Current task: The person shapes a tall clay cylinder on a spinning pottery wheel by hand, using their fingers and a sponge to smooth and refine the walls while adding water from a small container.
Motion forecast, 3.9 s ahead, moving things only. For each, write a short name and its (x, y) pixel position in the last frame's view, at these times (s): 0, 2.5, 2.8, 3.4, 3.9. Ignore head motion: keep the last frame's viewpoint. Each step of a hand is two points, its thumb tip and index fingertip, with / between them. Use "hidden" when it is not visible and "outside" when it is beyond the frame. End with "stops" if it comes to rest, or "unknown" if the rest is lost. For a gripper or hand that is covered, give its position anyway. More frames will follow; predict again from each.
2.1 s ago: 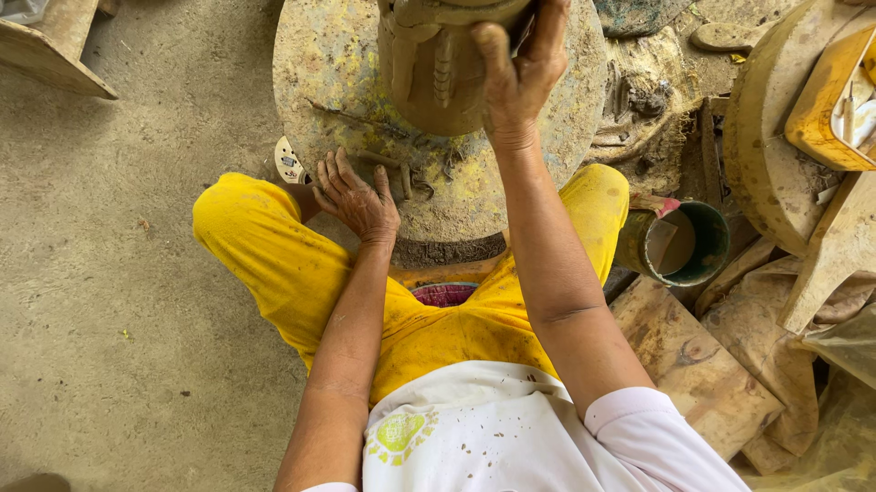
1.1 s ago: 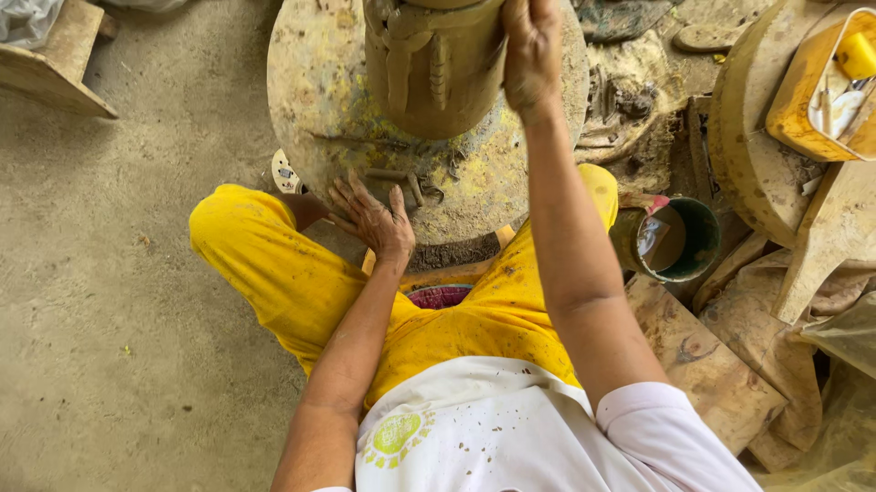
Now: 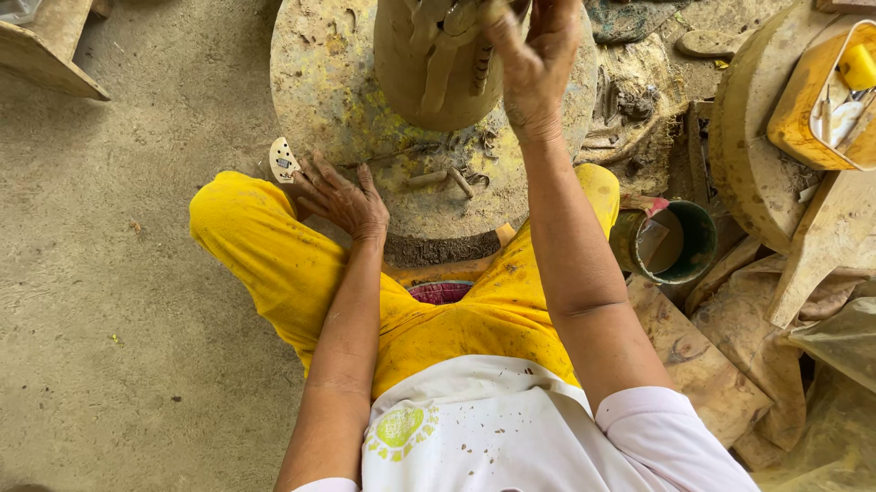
left hand: (363, 163)/(314, 153) (373, 216)/(352, 145) (373, 217)/(356, 146) (387, 223)/(356, 148) (395, 223)/(359, 147)
right hand: (481, 16)/outside (520, 4)/outside (502, 11)/outside (493, 26)/outside (494, 51)/(514, 7)

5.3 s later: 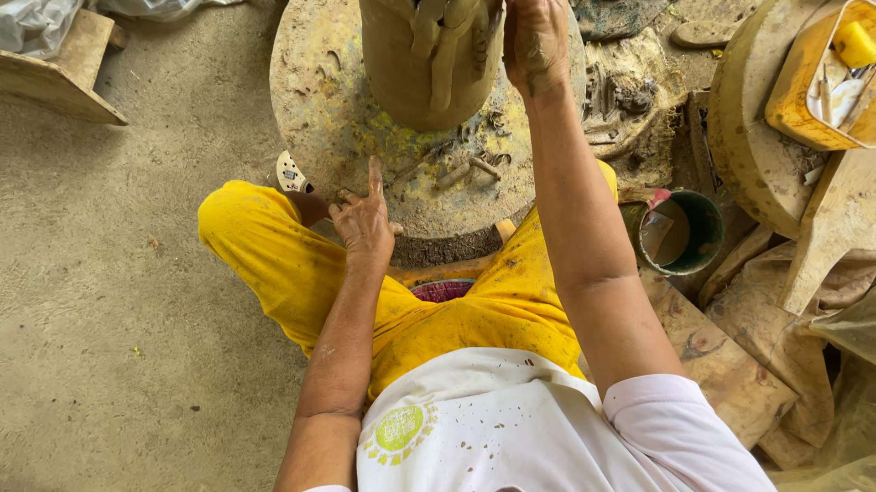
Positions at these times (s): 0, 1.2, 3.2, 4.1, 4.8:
left hand: (404, 232)/(366, 161) (412, 235)/(377, 164) (384, 229)/(351, 153) (369, 223)/(335, 149) (403, 234)/(369, 164)

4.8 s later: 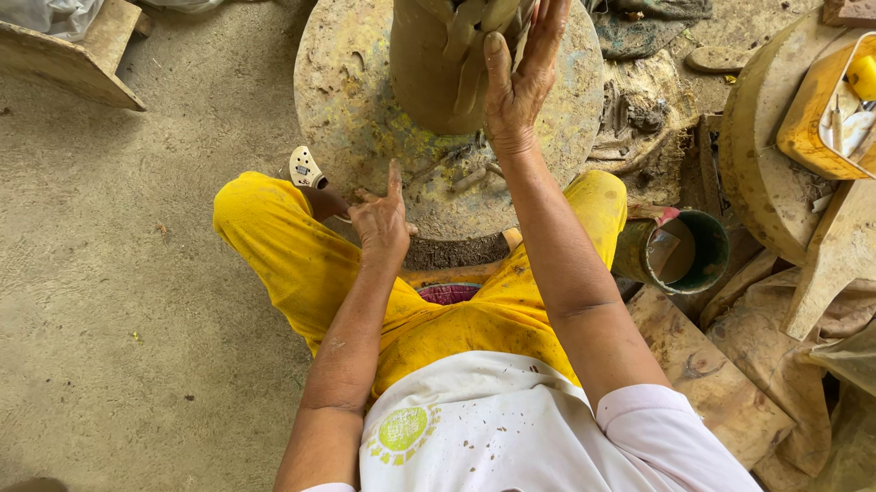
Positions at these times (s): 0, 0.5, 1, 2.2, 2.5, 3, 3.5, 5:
tall clay cylinder: (450, 60) (452, 58) (453, 58) (462, 49) stops
left hand: (414, 232)/(386, 161) (424, 231)/(406, 165) (429, 242)/(417, 175) (429, 225)/(395, 160) (436, 227)/(399, 161) (438, 227)/(402, 164) (438, 226)/(406, 164) (443, 225)/(411, 164)
right hand: (490, 42)/outside (472, 50)/outside (461, 46)/outside (412, 91)/(489, 37) (414, 89)/(494, 36) (411, 82)/(490, 30) (437, 97)/(467, 62) (485, 38)/outside

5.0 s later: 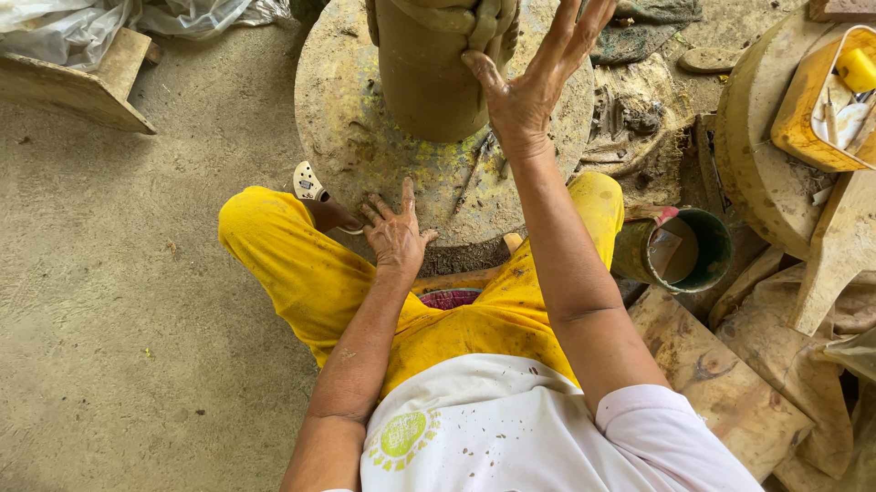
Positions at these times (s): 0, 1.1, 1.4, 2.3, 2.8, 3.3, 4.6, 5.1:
tall clay cylinder: (442, 64) (438, 66) (435, 66) (434, 64) (433, 65) (431, 66) (431, 78) (431, 78)
left hand: (438, 234)/(404, 177) (449, 236)/(415, 180) (449, 236)/(416, 180) (452, 235)/(420, 181) (452, 236)/(420, 181) (453, 236)/(422, 182) (449, 249)/(436, 196) (433, 245)/(440, 198)
right hand: (462, 53)/outside (405, 84)/(452, 30) (416, 75)/(473, 25) (461, 21)/outside (445, 34)/outside (410, 79)/(476, 18) (485, 88)/(497, 65) (462, 106)/(463, 76)

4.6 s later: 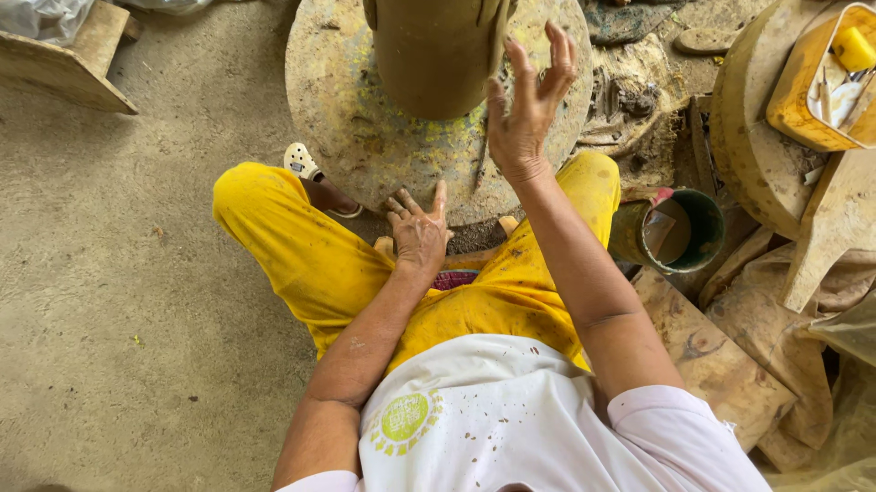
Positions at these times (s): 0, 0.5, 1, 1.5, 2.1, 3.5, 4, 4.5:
left hand: (450, 234)/(437, 180) (434, 230)/(442, 182) (444, 231)/(441, 188) (433, 227)/(446, 194) (433, 226)/(447, 194) (429, 227)/(448, 189) (424, 228)/(449, 186) (419, 227)/(436, 181)
right hand: (492, 66)/(506, 41) (468, 85)/(472, 51) (484, 77)/(509, 36) (459, 69)/(497, 25) (454, 67)/(498, 12) (476, 35)/outside (455, 82)/(497, 30) (429, 95)/(484, 32)

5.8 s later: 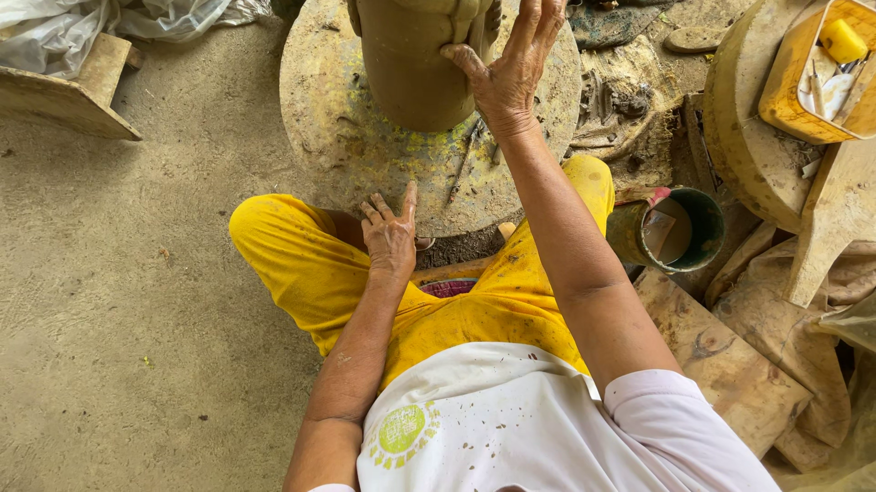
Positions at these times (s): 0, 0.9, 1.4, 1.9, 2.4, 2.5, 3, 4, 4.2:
left hand: (398, 229)/(409, 180) (404, 234)/(406, 181) (397, 229)/(406, 179) (398, 232)/(407, 180) (404, 232)/(407, 181) (401, 233)/(405, 182) (393, 229)/(404, 182) (402, 241)/(384, 173) (400, 241)/(382, 172)
right hand: (441, 53)/outside (448, 42)/outside (448, 45)/outside (445, 48)/outside (433, 76)/(522, 2) (423, 98)/(500, 27) (444, 92)/(461, 77) (462, 67)/outside (461, 69)/outside

